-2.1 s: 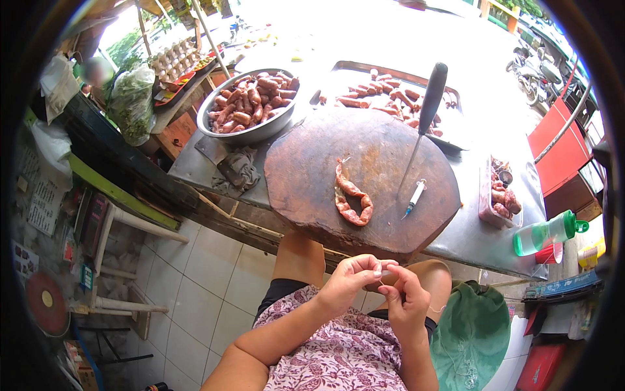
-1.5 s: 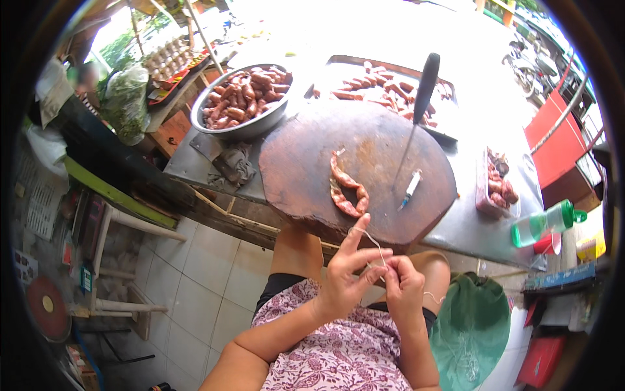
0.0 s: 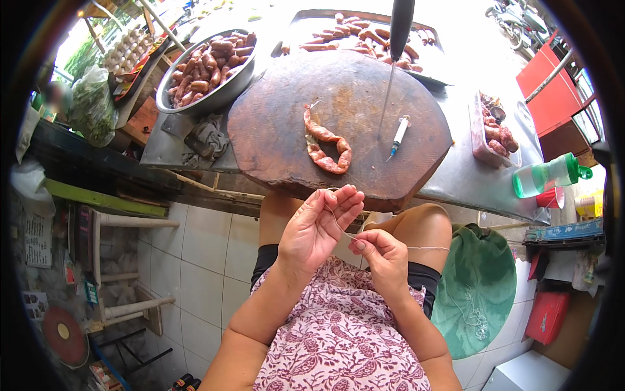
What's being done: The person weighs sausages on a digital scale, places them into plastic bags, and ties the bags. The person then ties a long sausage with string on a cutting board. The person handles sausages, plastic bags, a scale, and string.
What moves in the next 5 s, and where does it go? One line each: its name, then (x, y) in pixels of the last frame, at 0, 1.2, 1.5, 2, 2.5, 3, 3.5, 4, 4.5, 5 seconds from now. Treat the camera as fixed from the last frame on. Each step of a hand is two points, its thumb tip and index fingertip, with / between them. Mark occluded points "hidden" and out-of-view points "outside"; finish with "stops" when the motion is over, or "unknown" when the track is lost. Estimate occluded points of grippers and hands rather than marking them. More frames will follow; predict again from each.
long sausage in casing: (329, 147) (329, 147) (329, 147) (329, 147) (329, 147) (329, 147) (331, 147) (353, 235) (362, 264) (373, 261)
piece of white string: (350, 236) (372, 233) (375, 230) (366, 230) (375, 220) (366, 258) (344, 269) (375, 237) (386, 231) (428, 245)
left hand: (315, 191)/(330, 202) (367, 233)/(371, 221) (368, 234)/(373, 220) (364, 234)/(363, 233) (376, 239)/(375, 210) (341, 186)/(336, 193) (315, 143)/(311, 143) (336, 243)/(334, 215) (357, 256)/(360, 244) (336, 247)/(349, 237)
right hand: (356, 243)/(353, 238) (374, 235)/(374, 235) (375, 236)/(373, 235) (370, 240)/(369, 234) (380, 228)/(379, 232) (361, 269)/(348, 253) (342, 278)/(333, 263) (351, 262)/(356, 211) (369, 261)/(361, 238) (428, 249)/(393, 249)

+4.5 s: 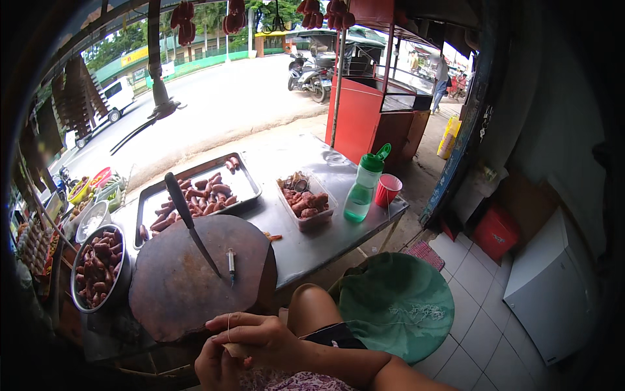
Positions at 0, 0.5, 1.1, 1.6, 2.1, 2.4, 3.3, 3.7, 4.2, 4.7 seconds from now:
long sausage in casing: (237, 352) (239, 345) (248, 348) (254, 354) (250, 342) (248, 345) (254, 342) (252, 341) (266, 338) (260, 329)
piece of white string: (228, 326) (243, 318) (254, 318) (255, 315) (270, 311) (265, 312) (272, 307) (273, 305) (285, 296) (285, 293)
left hand: (231, 349)/(233, 343) (222, 353)/(229, 344) (240, 346)/(252, 354) (239, 350)/(254, 359) (246, 354)/(258, 358) (243, 351)/(256, 363) (251, 351)/(262, 361) (246, 351)/(257, 365) (267, 355)/(271, 364) (264, 342)/(267, 347)
right hand: (231, 346)/(219, 338) (241, 320)/(229, 332) (250, 317)/(239, 328) (250, 313)/(242, 325) (262, 300)/(252, 313) (256, 300)/(248, 314) (266, 296)/(257, 310) (265, 293)/(258, 306) (279, 283)/(273, 298) (278, 272)/(272, 289)

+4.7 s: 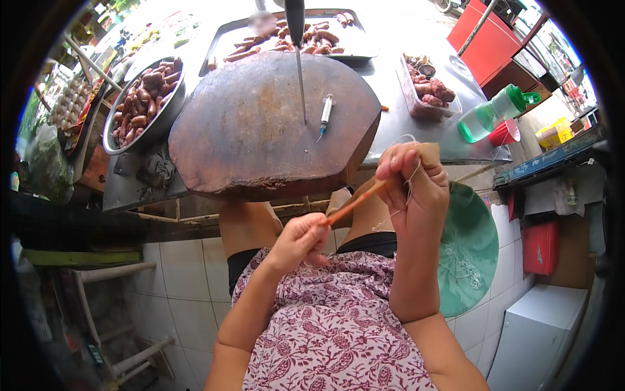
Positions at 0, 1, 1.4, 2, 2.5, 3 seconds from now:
long sausage in casing: (342, 212) (363, 228) (334, 211) (292, 238) (325, 237) (326, 222)
piece of white string: (411, 181) (453, 195) (431, 180) (356, 221) (335, 229) (360, 214)
left hand: (330, 227)/(329, 233) (338, 245)/(341, 246) (306, 211)/(310, 235) (251, 198)/(254, 210) (288, 227)/(276, 218) (310, 236)/(330, 225)
right hand: (414, 149)/(395, 167) (474, 157)/(454, 167) (449, 144)/(429, 155) (359, 238)/(352, 214) (330, 231)/(327, 225) (349, 242)/(333, 202)

